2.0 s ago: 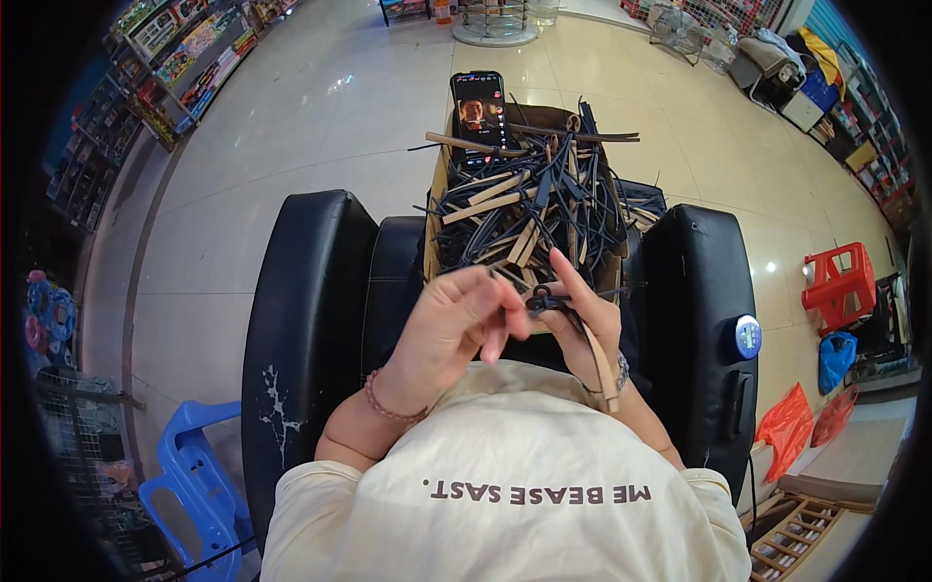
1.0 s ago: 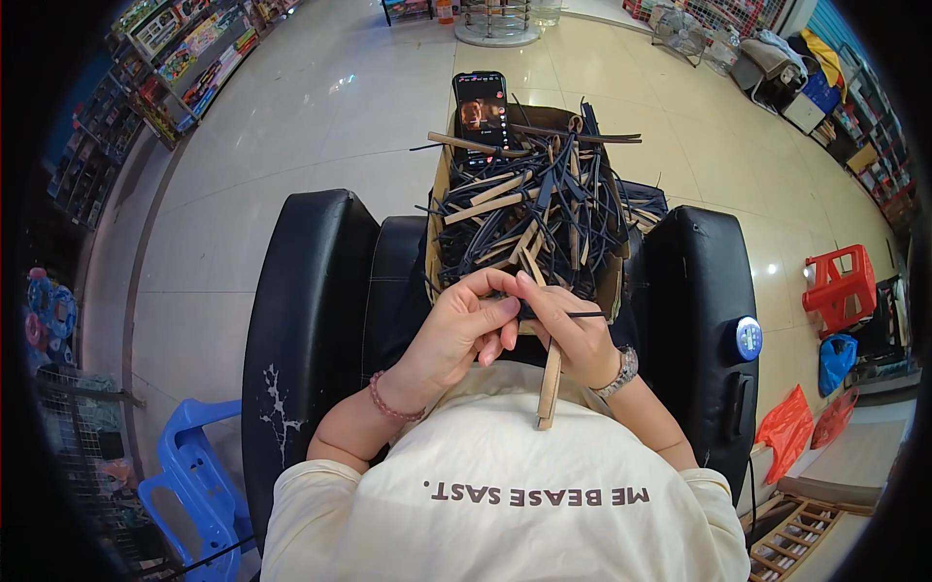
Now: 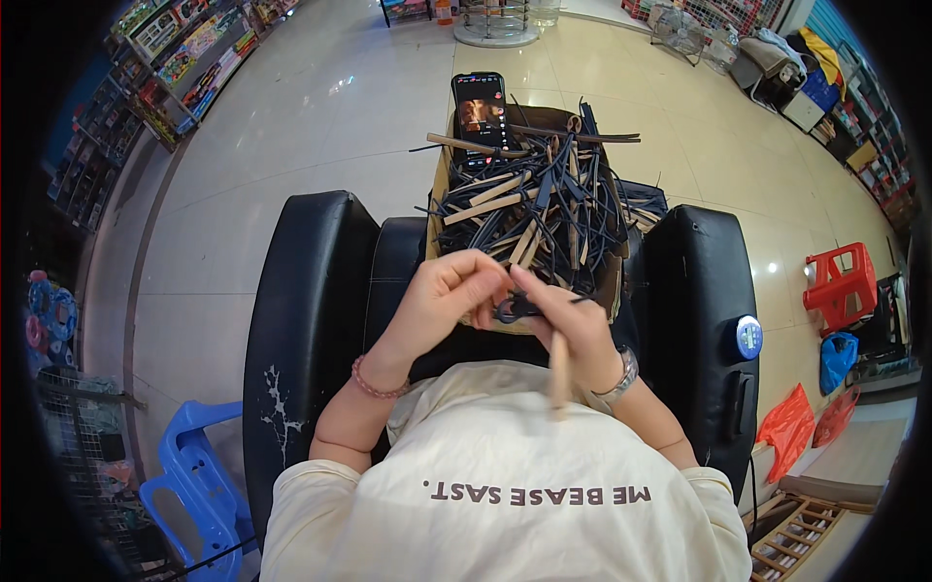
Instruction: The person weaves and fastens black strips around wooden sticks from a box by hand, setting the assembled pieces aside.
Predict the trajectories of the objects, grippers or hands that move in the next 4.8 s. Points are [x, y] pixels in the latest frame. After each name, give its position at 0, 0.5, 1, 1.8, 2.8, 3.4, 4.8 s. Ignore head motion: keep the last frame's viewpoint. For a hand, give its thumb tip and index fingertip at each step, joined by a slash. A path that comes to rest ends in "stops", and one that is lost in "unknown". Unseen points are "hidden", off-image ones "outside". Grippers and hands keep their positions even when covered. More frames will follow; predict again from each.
knotted black and tan strip bow: [521, 303] [537, 311] [534, 313] [541, 320] [547, 290] [577, 307] [554, 274]
left hand: [503, 288]/[508, 281] [507, 287]/[520, 273] [513, 314]/[542, 297] [526, 321]/[523, 319] [529, 293]/[524, 277] [545, 310]/[550, 311] [548, 288]/[541, 275]
right hand: [525, 325]/[520, 267] [541, 321]/[525, 269] [538, 321]/[524, 263] [550, 321]/[520, 274] [545, 300]/[540, 256] [550, 299]/[546, 272] [560, 284]/[569, 273]

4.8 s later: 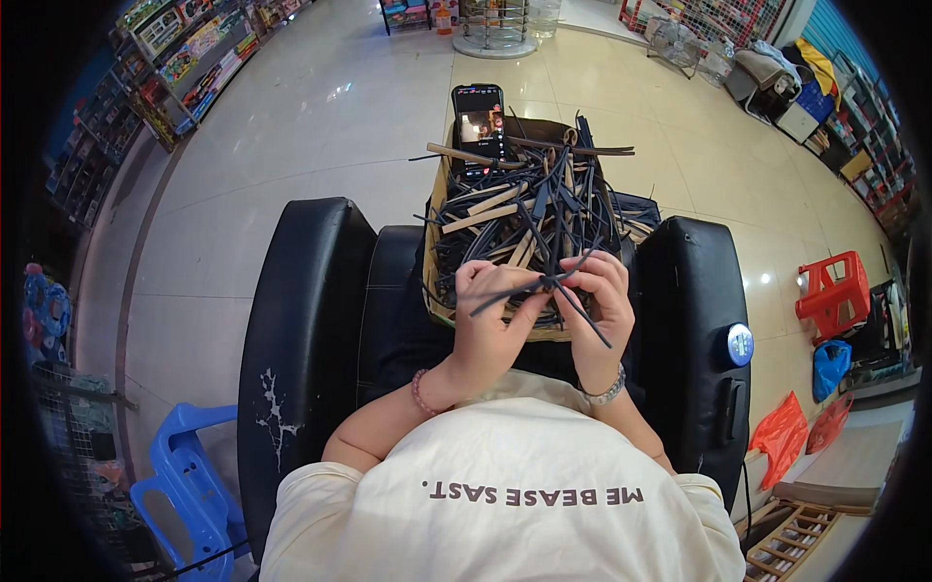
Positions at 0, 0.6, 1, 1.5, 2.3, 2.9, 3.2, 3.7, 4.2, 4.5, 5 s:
knotted black and tan strip bow: [549, 282] [551, 287] [553, 280] [545, 277] [555, 286] [551, 288] [546, 291] [538, 286] [540, 285] [540, 292] [538, 303]
left hand: [544, 296]/[536, 283] [548, 309]/[543, 294] [544, 297]/[534, 287] [551, 310]/[535, 301] [557, 322]/[539, 311] [548, 322]/[547, 315] [541, 311]/[539, 306] [528, 297]/[523, 288] [528, 300]/[522, 288] [531, 307]/[526, 296] [529, 315]/[521, 299]
right hand: [555, 292]/[564, 281] [563, 292]/[558, 289] [550, 282]/[552, 291] [542, 272]/[548, 288] [560, 273]/[565, 295] [557, 281]/[560, 297] [554, 292]/[552, 302] [543, 298]/[537, 287] [545, 299]/[542, 295] [547, 303]/[545, 291] [538, 313]/[549, 303]

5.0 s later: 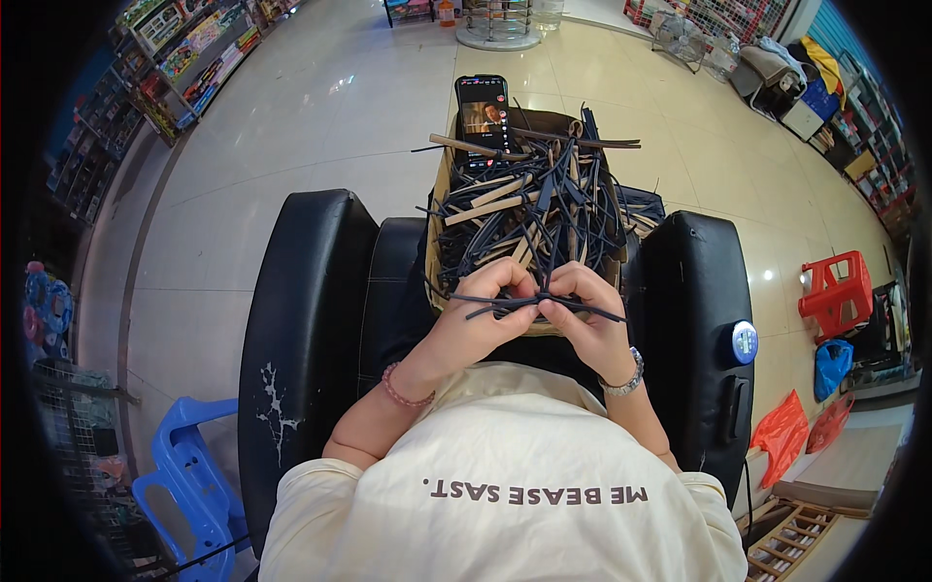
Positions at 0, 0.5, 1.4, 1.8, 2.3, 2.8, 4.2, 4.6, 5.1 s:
knotted black and tan strip bow: [542, 297] [538, 304] [531, 323] [524, 328] [549, 283] [529, 271] [540, 272] [542, 274] [529, 280]
left hand: [532, 309]/[524, 293] [528, 276]/[533, 273] [540, 277]/[537, 289] [529, 271]/[524, 280] [503, 273]/[505, 266] [534, 294]/[528, 280] [548, 318]/[531, 299] [549, 308]/[532, 297] [520, 277]/[518, 281]
right hand: [542, 308]/[553, 298] [538, 308]/[542, 305] [523, 316]/[522, 337] [518, 323]/[511, 337] [584, 248]/[525, 260] [533, 273]/[541, 246] [541, 270]/[552, 287] [548, 267]/[555, 285] [532, 280]/[532, 298]

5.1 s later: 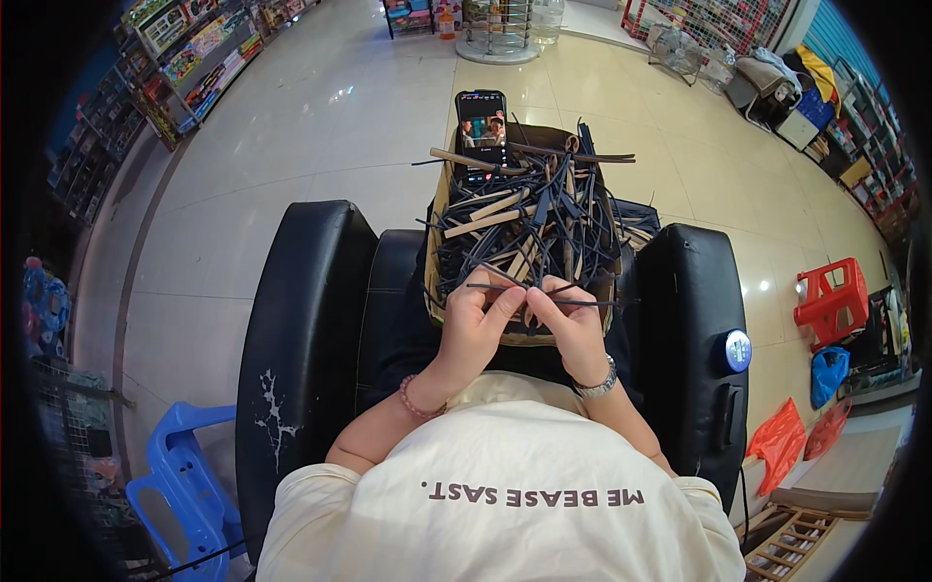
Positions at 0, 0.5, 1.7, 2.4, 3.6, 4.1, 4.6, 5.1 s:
knotted black and tan strip bow: [526, 291] [545, 302] [565, 292] [220, 300] hidden hidden hidden hidden
left hand: [517, 288]/[515, 293] [528, 298]/[535, 286] [543, 311]/[544, 302] [218, 303]/[224, 308] [626, 384]/[640, 368] [656, 371]/[681, 362] [645, 375]/[673, 373] [620, 376]/[647, 366]
right hand: [528, 291]/[528, 309] [542, 303]/[541, 315] [572, 289]/[565, 297] [545, 306]/[548, 286] [527, 297]/[518, 271] [651, 250]/[641, 234] [660, 262]/[655, 244] [577, 304]/[578, 292]

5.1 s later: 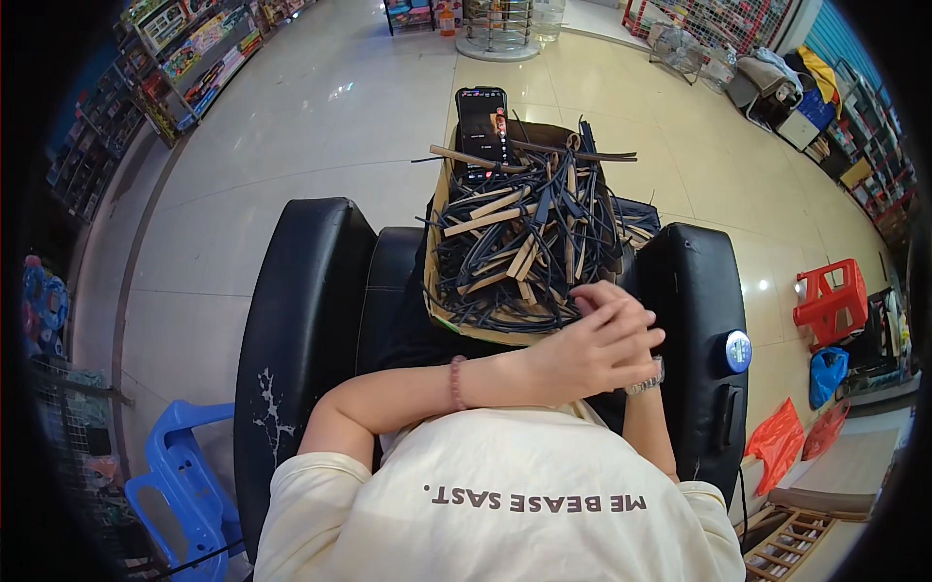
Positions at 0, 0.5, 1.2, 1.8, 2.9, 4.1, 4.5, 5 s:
thin black strip: hidden [544, 316] [536, 316] [541, 324] [547, 294] [552, 265] [550, 269] [548, 258]
left hand: [620, 376]/[648, 366] [514, 331]/[513, 323] [517, 327]/[514, 322] [520, 333]/[516, 328] [538, 299]/[534, 291] [538, 271]/[526, 269] [544, 271]/[533, 271] [544, 260]/[537, 258]
right hand: [578, 303]/[578, 292] [561, 318]/[565, 314] [546, 327]/[547, 315] [545, 332]/[544, 320] [560, 296]/[561, 291] [579, 273]/[578, 266] [558, 272]/[560, 265] [554, 261]/[554, 266]

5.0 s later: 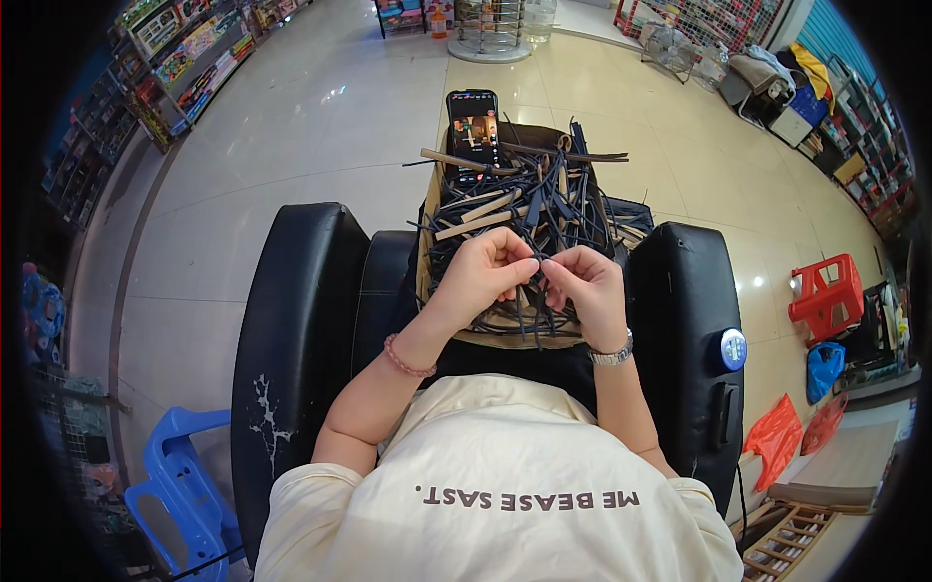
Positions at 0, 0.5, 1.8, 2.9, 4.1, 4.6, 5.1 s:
thin black strip: [540, 260] [536, 258] [537, 261] [547, 251] [485, 184] [457, 151] [437, 151]
left hand: [536, 262]/[529, 260] [527, 264]/[521, 260] [531, 249]/[531, 248] [543, 259]/[545, 264] [481, 192]/[481, 198] [458, 153]/[456, 159] [433, 155]/[430, 162]
right hand: [546, 263]/[546, 268] [545, 261]/[547, 262] [532, 274]/[512, 285] [549, 261]/[551, 254] [573, 275]/[537, 244] [662, 215]/[585, 188] [881, 139]/[740, 9]

